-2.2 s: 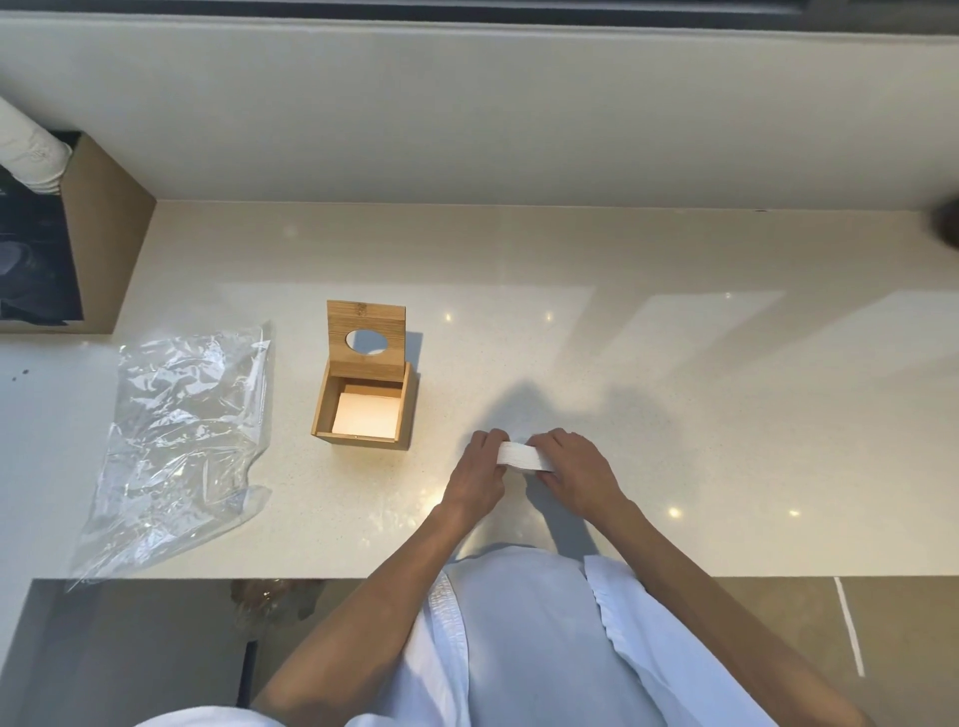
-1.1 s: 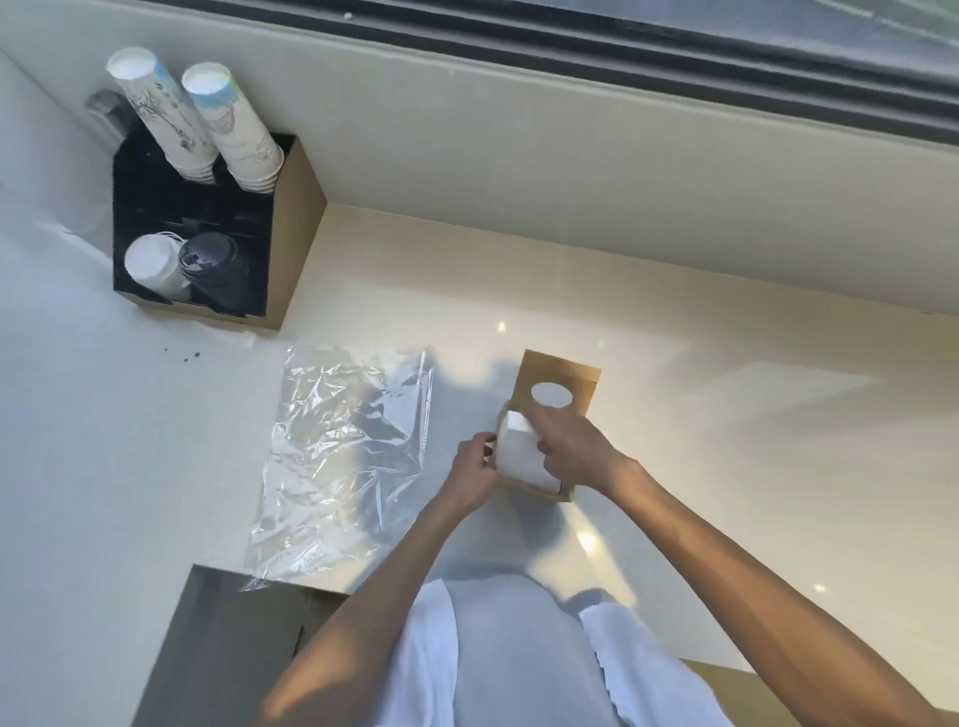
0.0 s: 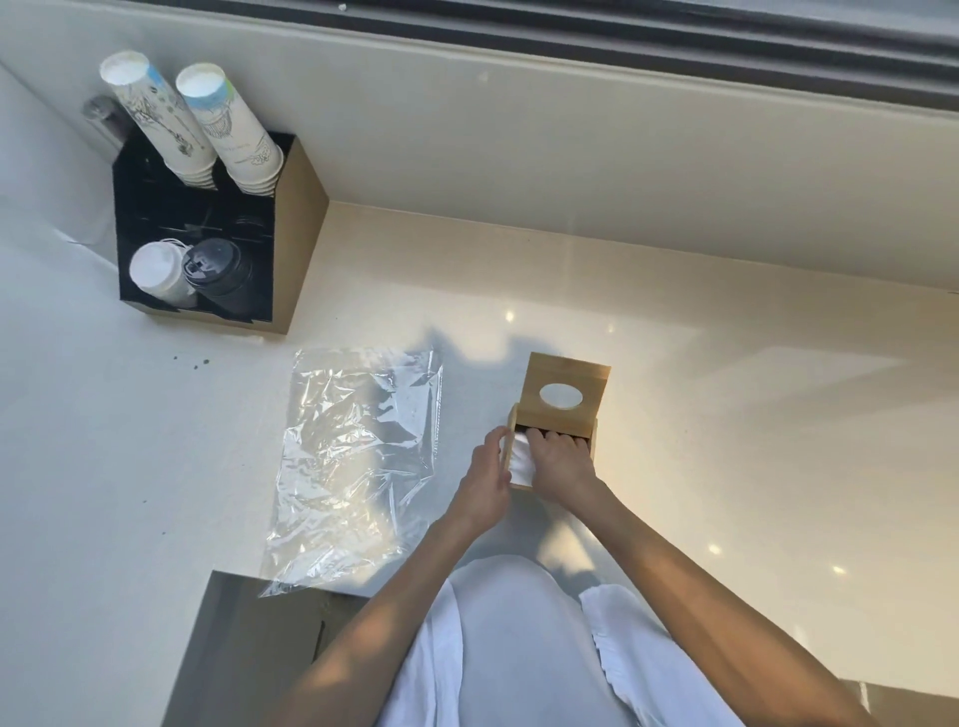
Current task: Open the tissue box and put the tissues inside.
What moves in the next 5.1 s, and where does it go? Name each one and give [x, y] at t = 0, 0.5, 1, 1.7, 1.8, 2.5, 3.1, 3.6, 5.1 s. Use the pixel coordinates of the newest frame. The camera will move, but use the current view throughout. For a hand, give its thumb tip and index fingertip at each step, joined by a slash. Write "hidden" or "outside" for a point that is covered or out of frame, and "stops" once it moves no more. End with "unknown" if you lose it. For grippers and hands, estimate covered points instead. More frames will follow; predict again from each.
wooden tissue box: [551, 439] [552, 445] [553, 442] [554, 444] [555, 444] [550, 446] [551, 451] [551, 455] [554, 466]
stack of white tissues: [527, 462] [547, 472] [540, 468] [540, 466] [539, 465] [548, 469] [549, 476] [551, 478] [554, 471]
left hand: [500, 471]/[509, 433] [507, 477]/[512, 481] [518, 479]/[533, 435] [529, 469]/[522, 455] [527, 468]/[521, 455] [522, 468]/[524, 456] [519, 479]/[521, 469] [517, 485]/[524, 457] [509, 458]/[489, 423]
right hand: [539, 470]/[534, 441] [537, 458]/[539, 459] [552, 464]/[547, 452] [547, 467]/[551, 458] [551, 466]/[552, 458] [577, 474]/[576, 467] [582, 478]/[579, 473] [575, 495]/[579, 451] [609, 472]/[646, 444]

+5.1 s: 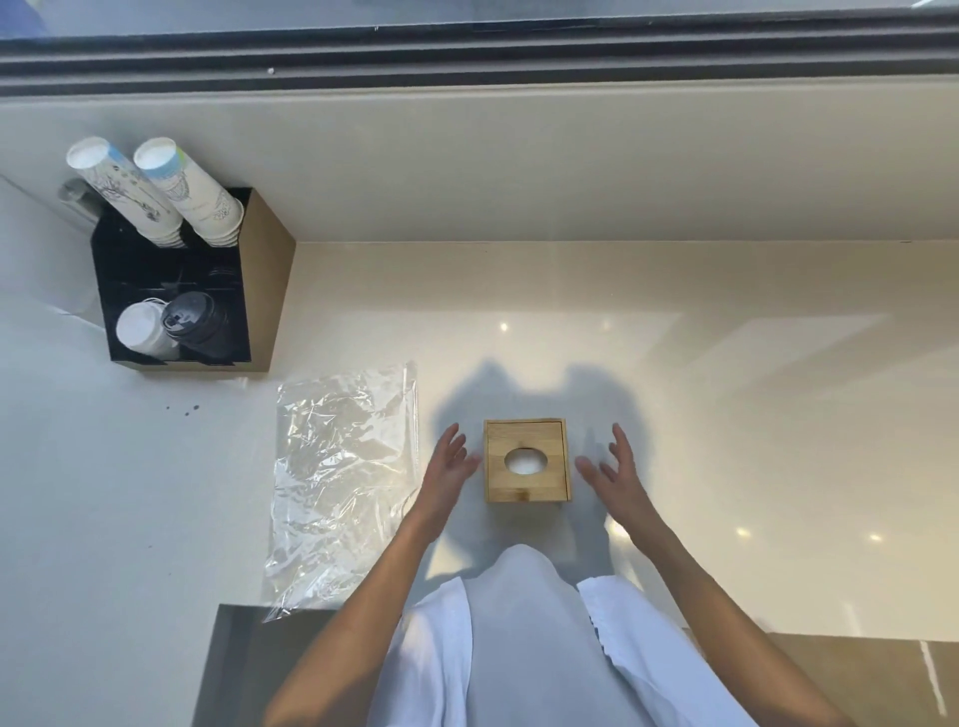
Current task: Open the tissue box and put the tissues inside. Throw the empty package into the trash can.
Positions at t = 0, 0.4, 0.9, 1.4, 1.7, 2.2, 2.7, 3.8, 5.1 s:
wooden tissue box: [526, 460] [524, 416] [538, 265] [541, 271] [541, 271] [541, 271] [541, 271] [541, 271] hidden
stack of white tissues: [526, 465] [524, 418] [538, 262] [536, 262] [536, 262] [536, 262] hidden hidden hidden
clear plastic package: [343, 483] [343, 483] [343, 483] [343, 483] [362, 493] [392, 441] [446, 344] outside [380, 544]
left hand: [481, 458]/[461, 428] [505, 441]/[499, 404] [523, 272]/[518, 249] [349, 337]/[354, 333] [259, 496]/[255, 501] [263, 449]/[270, 444] [403, 535]/[383, 434] outside [359, 615]/[349, 612]
right hand: [576, 459]/[612, 427] [548, 436]/[539, 396] [556, 272]/[553, 251] [538, 323]/[541, 315] [404, 445]/[423, 465] [396, 409]/[401, 413] [406, 454]/[431, 389] outside [378, 598]/[380, 598]

